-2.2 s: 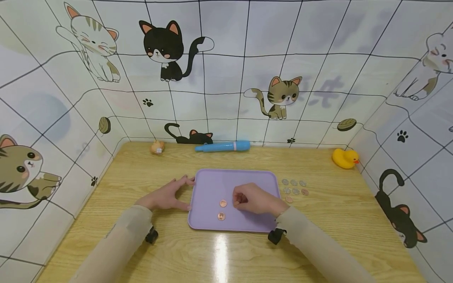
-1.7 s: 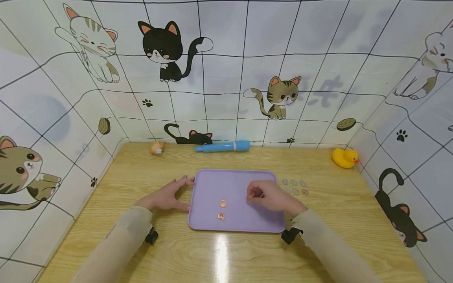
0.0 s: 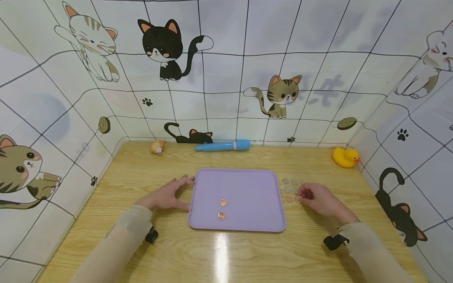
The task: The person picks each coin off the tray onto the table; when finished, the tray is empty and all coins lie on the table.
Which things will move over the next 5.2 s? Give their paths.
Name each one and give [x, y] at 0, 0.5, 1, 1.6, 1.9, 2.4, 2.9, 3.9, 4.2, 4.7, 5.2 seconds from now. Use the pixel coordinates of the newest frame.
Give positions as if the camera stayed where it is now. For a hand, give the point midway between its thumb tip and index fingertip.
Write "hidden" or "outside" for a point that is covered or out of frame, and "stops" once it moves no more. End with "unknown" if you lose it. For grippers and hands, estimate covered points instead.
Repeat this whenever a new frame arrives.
right hand: [301, 198] [300, 199] [300, 199] [298, 187] [281, 187] [253, 195] [234, 201] [228, 205] stops

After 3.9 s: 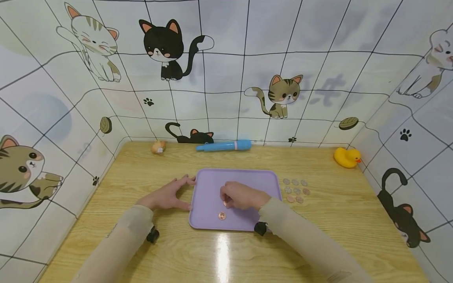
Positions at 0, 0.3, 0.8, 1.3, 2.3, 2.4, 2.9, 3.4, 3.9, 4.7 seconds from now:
copper coin: [225, 203] [225, 203] [226, 202] [227, 201] [254, 197] [260, 195] [282, 195] [303, 197] [309, 200] [308, 199]
right hand: [228, 205] [228, 205] [228, 204] [230, 204] [256, 198] [261, 197] [286, 196] [306, 199] [313, 200] [311, 199]

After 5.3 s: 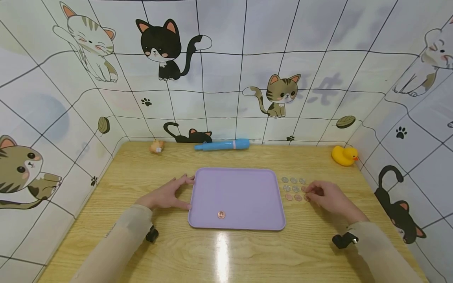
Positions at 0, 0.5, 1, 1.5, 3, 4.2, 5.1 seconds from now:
copper coin: [222, 215] [222, 215] [222, 215] [222, 215] [222, 213] [241, 202] [275, 198]
right hand: [309, 194] [291, 186] [256, 192] [231, 206] [225, 215] [245, 202] [278, 199]

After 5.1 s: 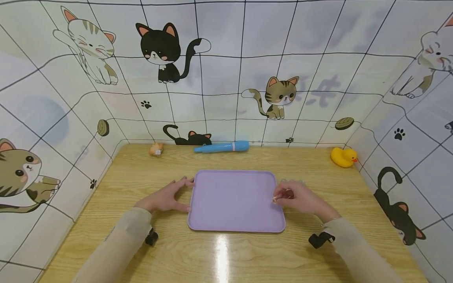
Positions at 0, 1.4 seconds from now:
copper coin: [275, 200] [290, 207]
right hand: [278, 201] [294, 209]

